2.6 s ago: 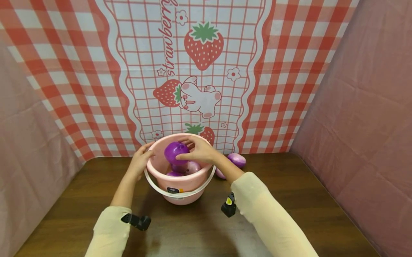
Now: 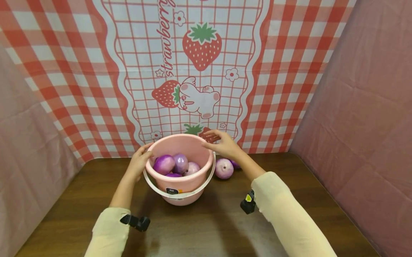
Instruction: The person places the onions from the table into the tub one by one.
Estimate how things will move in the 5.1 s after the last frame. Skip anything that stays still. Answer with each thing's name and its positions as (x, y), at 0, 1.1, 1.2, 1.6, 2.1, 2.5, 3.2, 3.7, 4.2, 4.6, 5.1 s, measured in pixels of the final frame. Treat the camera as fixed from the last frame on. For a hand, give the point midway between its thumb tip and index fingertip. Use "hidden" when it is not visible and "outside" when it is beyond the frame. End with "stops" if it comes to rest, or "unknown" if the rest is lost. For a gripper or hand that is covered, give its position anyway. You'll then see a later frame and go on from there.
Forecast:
right hand: (207, 139) (224, 147) (225, 149) (229, 154) (231, 159) (232, 163) (231, 165) stops

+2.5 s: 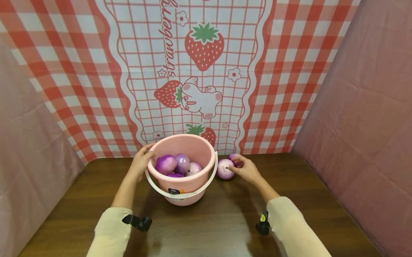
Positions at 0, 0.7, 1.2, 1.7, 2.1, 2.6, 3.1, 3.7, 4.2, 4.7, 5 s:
pale white-topped purple onion: (225, 169) (225, 169) (225, 169) (225, 169) (225, 169) (225, 169) (225, 169) (228, 167) (230, 164) (234, 159) (234, 156)
right hand: (234, 163) (233, 165) (233, 165) (232, 165) (232, 166) (231, 166) (230, 167) (233, 166) (236, 161) (239, 157) (239, 153)

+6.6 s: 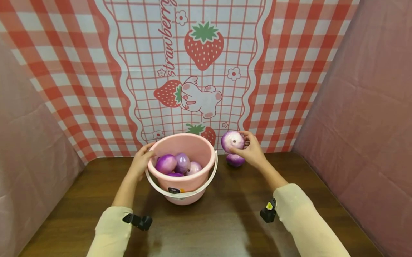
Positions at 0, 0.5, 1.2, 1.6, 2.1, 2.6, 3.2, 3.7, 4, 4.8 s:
pale white-topped purple onion: (232, 142) (230, 139) (228, 137) (225, 136) (222, 136) (218, 135) (215, 135) (212, 134) (210, 133) (204, 135)
right hand: (238, 141) (235, 138) (233, 136) (230, 134) (227, 134) (224, 133) (221, 133) (218, 132) (215, 132) (210, 133)

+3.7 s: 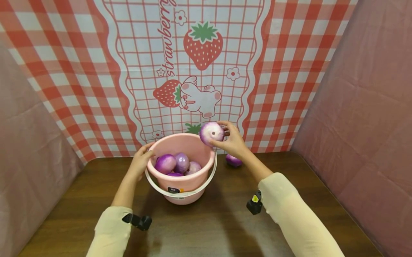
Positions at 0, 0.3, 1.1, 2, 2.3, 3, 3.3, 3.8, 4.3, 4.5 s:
pale white-topped purple onion: (212, 133) (209, 133) (204, 135) (197, 138) (195, 138) (191, 139) (189, 139) stops
right hand: (217, 132) (215, 131) (209, 133) (202, 136) (201, 136) (197, 137) (194, 138) stops

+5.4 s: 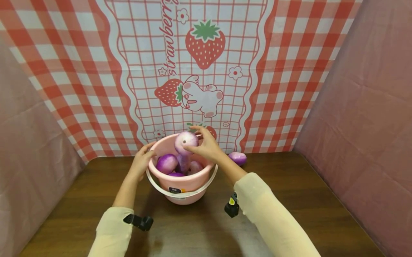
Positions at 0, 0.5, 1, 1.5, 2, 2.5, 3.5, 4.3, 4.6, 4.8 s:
pale white-topped purple onion: (186, 143) (198, 163) stops
right hand: (192, 137) (196, 136) (203, 135) (212, 137) (221, 138) (229, 141) (243, 147) (247, 154) stops

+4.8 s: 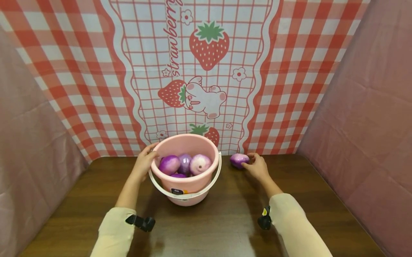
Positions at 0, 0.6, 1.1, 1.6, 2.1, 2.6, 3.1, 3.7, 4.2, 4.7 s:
small purple onion: (239, 161) (239, 160) (238, 160) (237, 160) (236, 159) (239, 160) (241, 156) (244, 151) (245, 148) (245, 144)
right hand: (249, 158) (247, 159) (245, 159) (244, 160) (245, 160) (245, 160) (248, 157) (251, 153) (252, 148) (252, 144)

